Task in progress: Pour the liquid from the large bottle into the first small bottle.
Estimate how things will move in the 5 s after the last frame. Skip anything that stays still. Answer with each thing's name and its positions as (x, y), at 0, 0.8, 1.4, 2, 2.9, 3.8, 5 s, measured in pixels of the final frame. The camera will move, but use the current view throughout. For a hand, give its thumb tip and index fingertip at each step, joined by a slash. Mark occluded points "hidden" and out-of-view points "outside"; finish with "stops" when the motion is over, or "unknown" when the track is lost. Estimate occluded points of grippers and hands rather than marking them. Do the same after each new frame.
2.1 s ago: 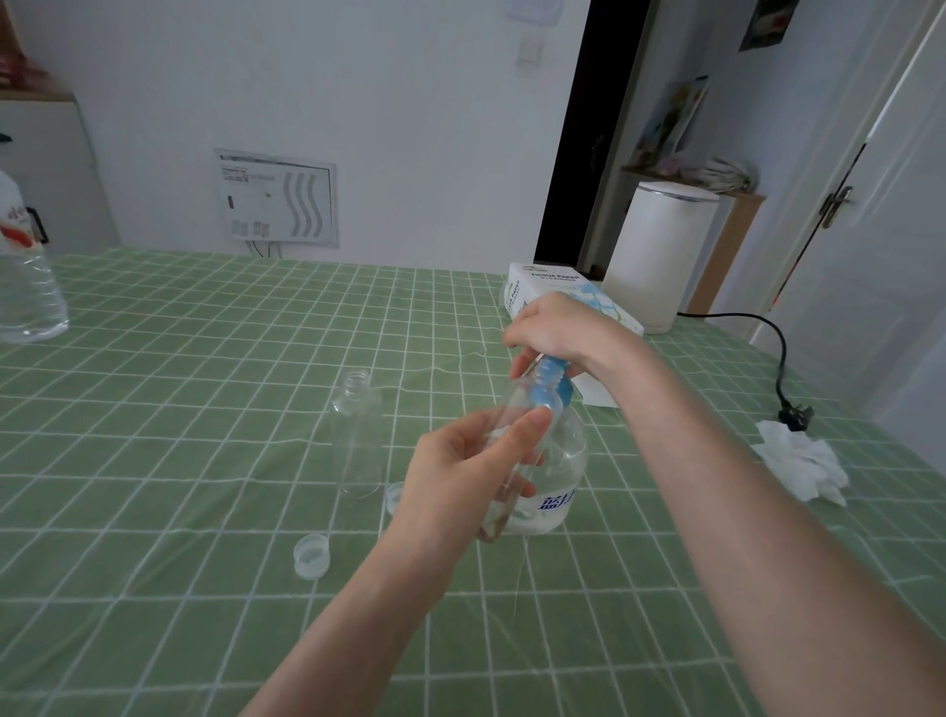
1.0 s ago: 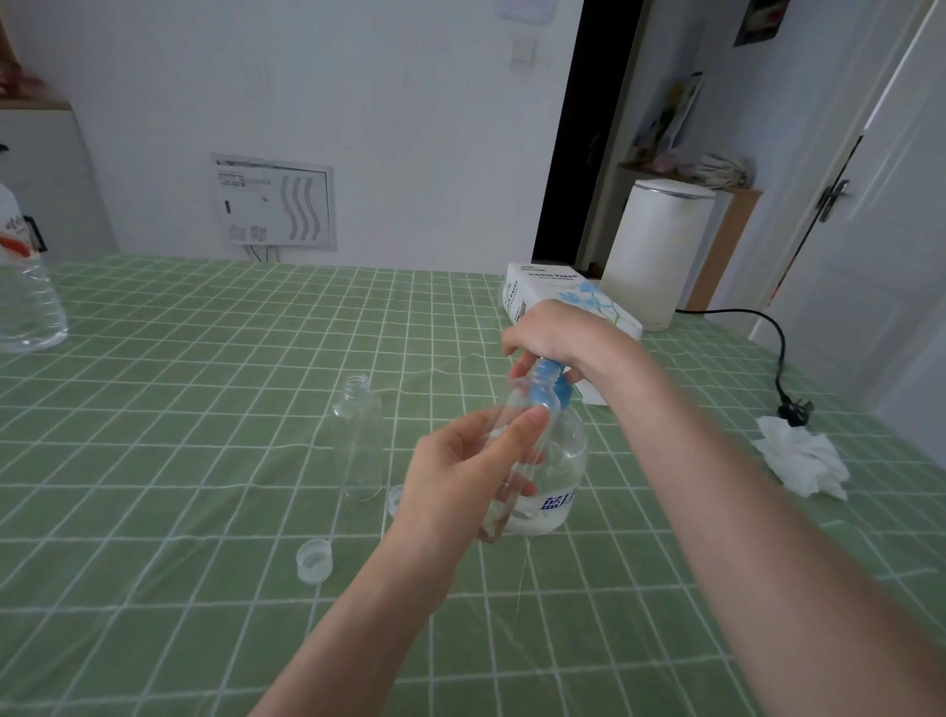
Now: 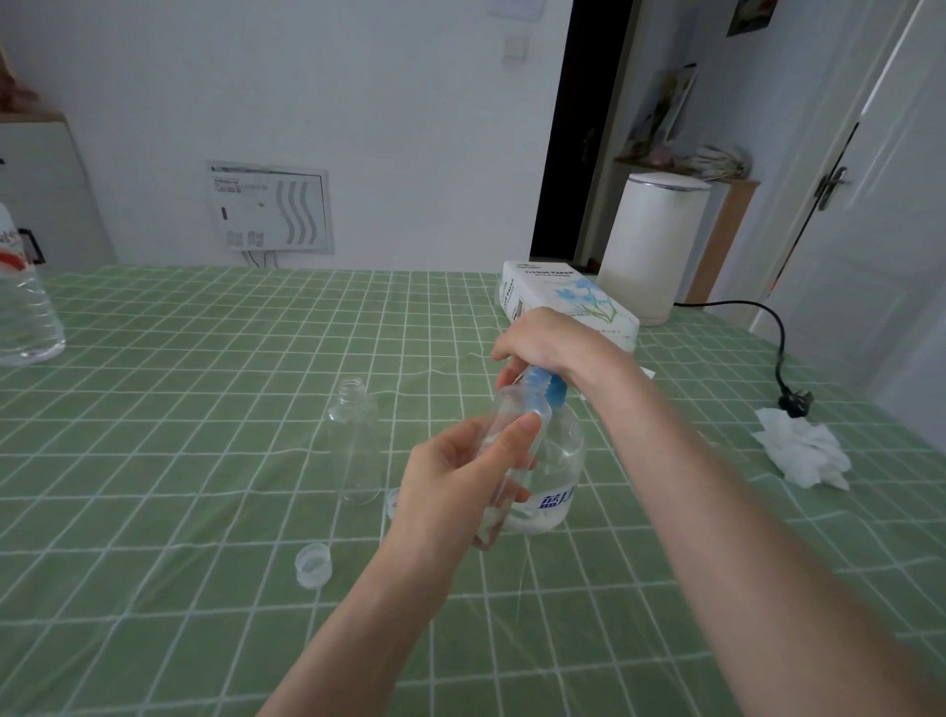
right hand: (500, 352)/(504, 353) (500, 352)/(502, 353) (490, 348)/(497, 345) (486, 342)/(490, 347) (493, 342)/(493, 345) (494, 318)/(488, 326) (488, 338)/(498, 354)

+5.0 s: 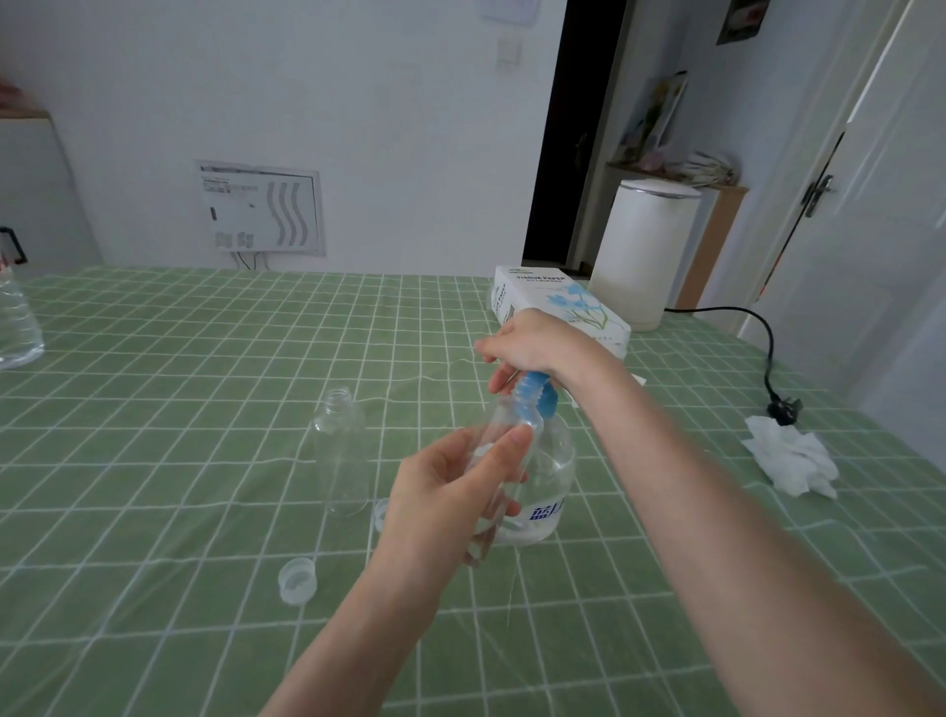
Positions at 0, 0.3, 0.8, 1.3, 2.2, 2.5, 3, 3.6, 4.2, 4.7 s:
right hand: (479, 346)/(489, 361) (484, 331)/(490, 345) (481, 350)/(490, 355) (490, 351)/(494, 353) (486, 357)/(490, 354) (485, 348)/(490, 351) (494, 355)/(492, 356) (487, 346)/(486, 354) (487, 342)/(484, 340) (486, 348)/(483, 352)

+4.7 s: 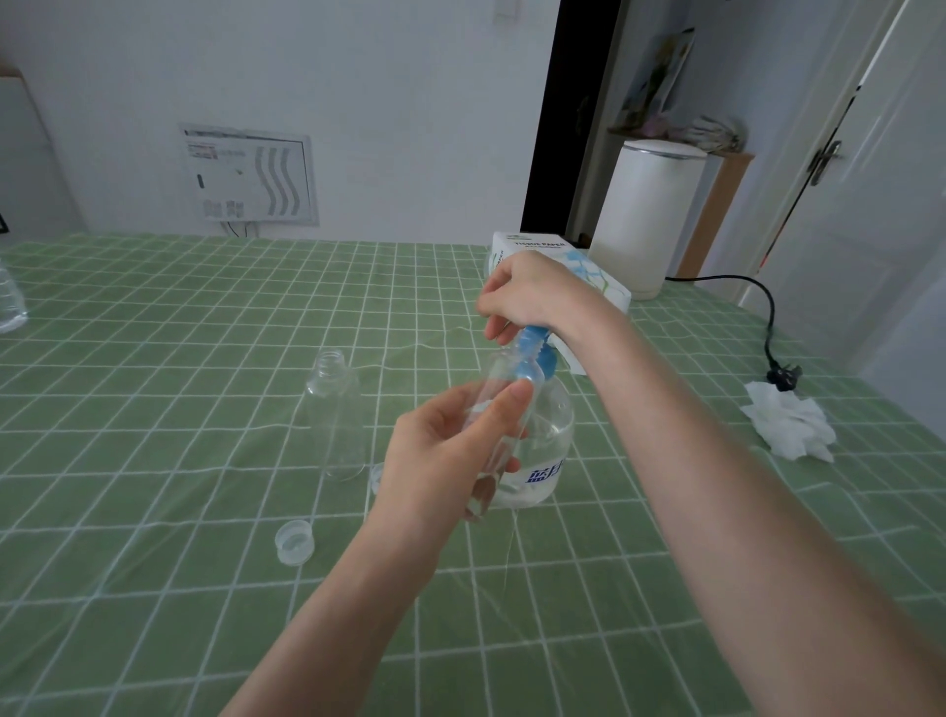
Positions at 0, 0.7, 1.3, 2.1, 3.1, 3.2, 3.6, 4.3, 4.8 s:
right hand: (483, 311)/(481, 316) (483, 310)/(478, 312) (483, 297)/(482, 291) (483, 305)/(482, 308) (483, 309)/(484, 306) (481, 320)/(482, 316) (483, 307)/(478, 305) (476, 323)/(482, 320) (487, 304)/(489, 300)

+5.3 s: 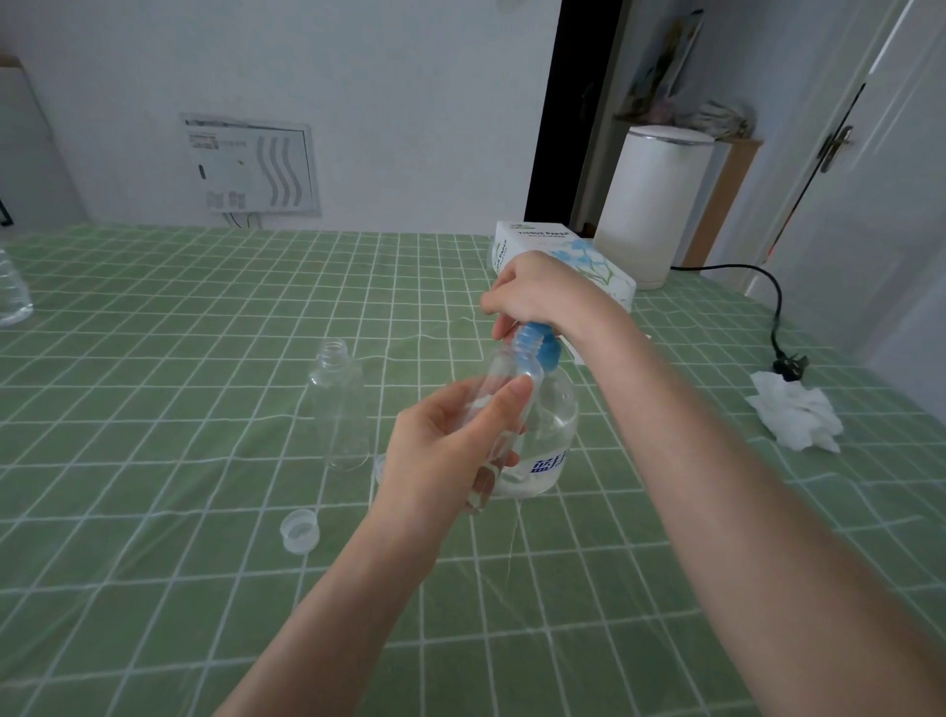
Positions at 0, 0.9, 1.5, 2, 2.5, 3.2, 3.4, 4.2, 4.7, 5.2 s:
right hand: (483, 307)/(489, 304) (489, 302)/(495, 298) (493, 313)/(495, 306) (491, 299)/(493, 295) (486, 309)/(492, 306) (489, 306)/(493, 307) (499, 285)/(498, 291) (482, 295)/(483, 301) (482, 310)/(487, 312) (480, 297)/(489, 296)

